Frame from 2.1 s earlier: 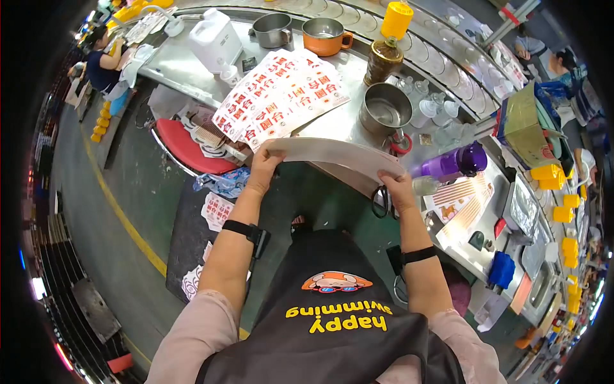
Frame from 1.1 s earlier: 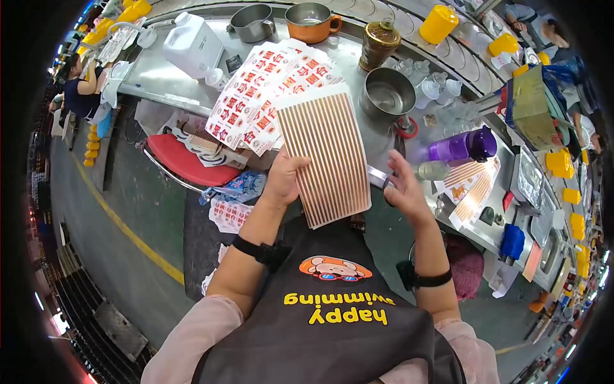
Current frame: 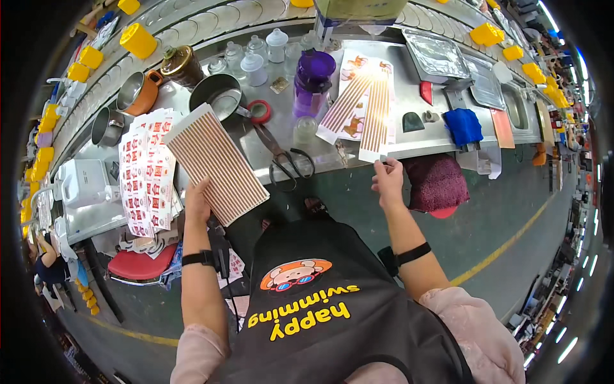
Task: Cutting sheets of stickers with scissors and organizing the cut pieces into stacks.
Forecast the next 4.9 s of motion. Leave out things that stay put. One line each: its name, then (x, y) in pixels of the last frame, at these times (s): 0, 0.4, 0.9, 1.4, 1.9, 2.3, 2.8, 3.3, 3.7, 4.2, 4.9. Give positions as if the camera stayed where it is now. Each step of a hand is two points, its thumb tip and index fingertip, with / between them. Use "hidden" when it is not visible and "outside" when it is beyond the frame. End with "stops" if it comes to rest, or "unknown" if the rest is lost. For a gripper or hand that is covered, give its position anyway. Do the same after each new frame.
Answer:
wide gold-striped sticker sheets: (217, 165) (209, 169) (210, 177) (214, 172) stops
narrow gold-striped sticker strip: (377, 113) (382, 115) (381, 113) (385, 104) (388, 107) (388, 111) (418, 114) (414, 114) (413, 113) (391, 97) (415, 118)
narrow gold-striped sticker strip: (343, 106) (343, 106) (343, 106) (343, 106) (352, 91) (351, 101) (415, 114) (412, 114) (411, 113) (390, 97) (415, 118)
horse-print sticker sheet: (359, 96) (359, 96) (359, 96) (359, 96) (359, 96) (359, 96) (359, 96) (361, 98) (371, 99) (369, 98) (405, 106)
left hand: (205, 180)/(205, 171) (199, 179)/(197, 171) (197, 183)/(193, 178) (323, 169)/(320, 155) (346, 130)/(333, 101) (350, 124)/(338, 105) (396, 144)/(387, 124) (341, 121)/(325, 117) (354, 122)/(346, 118) (368, 128)/(362, 114) (408, 148)/(392, 129)
right hand: (378, 161)/(382, 162) (379, 150)/(375, 155) (382, 144)/(380, 148) (388, 139)/(385, 138) (392, 141)/(391, 144) (390, 144)/(386, 146) (415, 143)/(411, 140) (419, 139)/(428, 140) (407, 139)/(422, 131) (400, 123)/(399, 128) (425, 130)/(430, 131)

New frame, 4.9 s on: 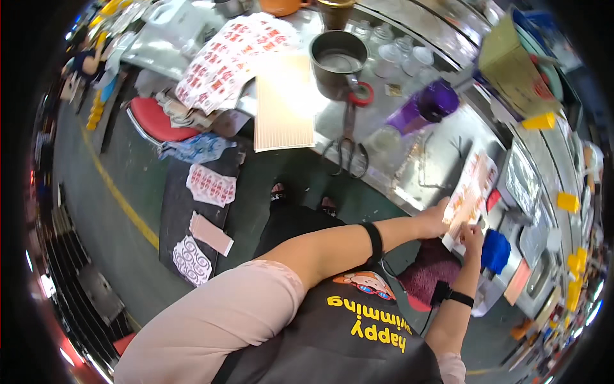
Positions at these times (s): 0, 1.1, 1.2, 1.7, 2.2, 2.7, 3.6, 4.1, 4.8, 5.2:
left hand: (446, 226)/(446, 200) (267, 201)/(271, 199) (262, 213)/(267, 213) (225, 272)/(228, 272) (229, 249)/(233, 249) (227, 246)/(226, 248) (201, 227)/(194, 224) (200, 228)/(194, 225) (200, 231)/(197, 226) (198, 235)/(194, 234)
right hand: (467, 225)/(470, 229) (307, 154)/(301, 159) (302, 167)/(297, 172) (234, 244)/(238, 240) (232, 236)/(237, 235) (235, 227)/(237, 226) (234, 233)/(237, 232) (234, 233)/(238, 232) (234, 232)/(238, 231) (236, 228)/(237, 228)

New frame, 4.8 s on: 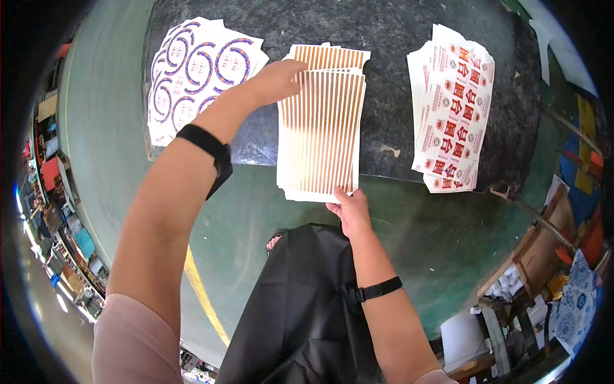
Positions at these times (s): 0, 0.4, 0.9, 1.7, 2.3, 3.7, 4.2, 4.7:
stack of gold-striped sticker sheets: (321, 130) (334, 148) (343, 114) (333, 109) (304, 240) hidden hidden outside
left hand: (296, 86)/(304, 67) (289, 98)/(285, 77) (288, 177)/(289, 170) (317, 155)/(317, 142) (291, 264)/(297, 235) outside unknown
right hand: (337, 187)/(339, 186) (360, 210)/(358, 204) (371, 168)/(371, 165) (364, 168)/(364, 169) (336, 284)/(344, 261) outside unknown

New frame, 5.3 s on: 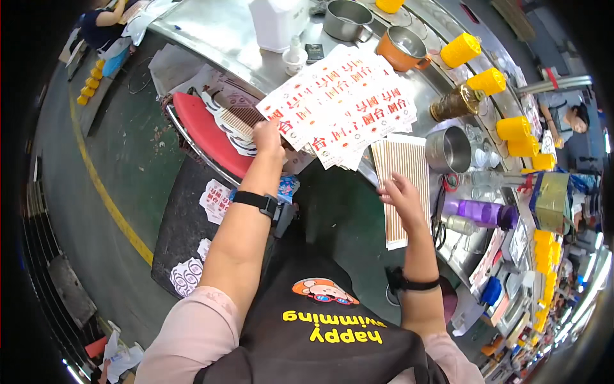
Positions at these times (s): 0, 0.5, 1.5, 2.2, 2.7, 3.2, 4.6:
bunch of red-character sticker sheets: (341, 106) (353, 108) (357, 109) (355, 106) (381, 85) (406, 144) (371, 137)
left hand: (278, 117)/(280, 117) (325, 141)/(324, 143) (331, 108)/(326, 99) (313, 105)/(307, 96) (352, 130)/(356, 103) (392, 172)/(399, 143) (342, 95)/(330, 76)
right hand: (387, 181)/(389, 175) (376, 140)/(373, 139) (371, 141)/(372, 143) (367, 142)/(364, 144) (371, 145)/(368, 145) (420, 168)/(405, 154) (395, 147)/(384, 144)

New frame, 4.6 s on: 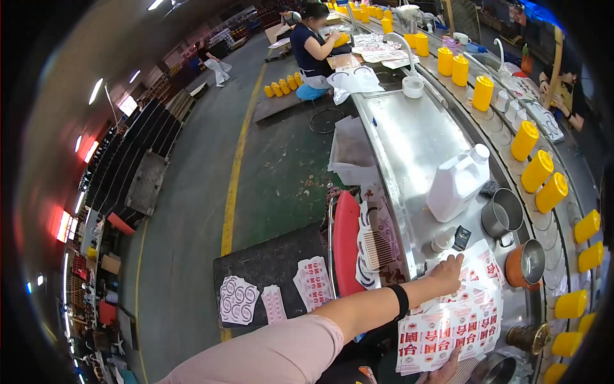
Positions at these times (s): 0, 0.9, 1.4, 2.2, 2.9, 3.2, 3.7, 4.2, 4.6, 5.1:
bunch of red-character sticker sheets: (449, 329) (449, 351) (447, 332) (449, 328) (449, 331) (452, 329) (467, 335) stops
bunch of red-character sticker sheets: (475, 276) (462, 297) (464, 284) (465, 280) (469, 285) (455, 263) (491, 317) (468, 335) (458, 356) (438, 360)
left hand: (455, 284)/(458, 262) (446, 287)/(451, 281) (447, 282)/(446, 271) (448, 277)/(448, 268) (460, 283)/(468, 267) (436, 255)/(444, 240) (437, 303)/(452, 289) (443, 310)/(452, 295) (405, 311)/(406, 296) (402, 338)/(402, 344)
right hand: (459, 346)/(455, 337) (462, 359)/(457, 344) (461, 349)/(456, 337) (459, 347)/(456, 337) (459, 347)/(455, 337) (455, 342)/(454, 335) (485, 340)/(495, 325) (461, 338)/(473, 331) (461, 367)/(472, 358) (442, 369)/(453, 362)

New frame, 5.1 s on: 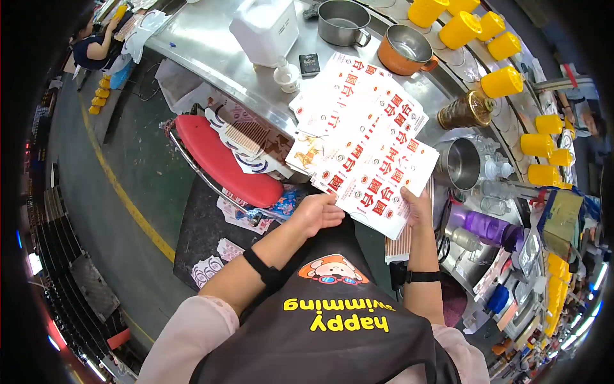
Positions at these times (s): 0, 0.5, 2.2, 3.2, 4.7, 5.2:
bunch of red-character sticker sheets: (363, 139) (363, 139) (338, 107) (334, 99) (344, 164) (344, 160)
bunch of red-character sticker sheets: (389, 184) (386, 183) (399, 163) stops
left hand: (330, 190)/(338, 195) (351, 144)/(341, 137) (307, 103)/(310, 105) (325, 121)/(325, 107) (312, 127)/(312, 124) (328, 119)/(325, 108)
right hand: (401, 190)/(407, 177) (399, 188)/(404, 176) (367, 152)/(355, 152) (377, 140)/(373, 130) (383, 180)/(385, 165) (384, 180)/(383, 168)

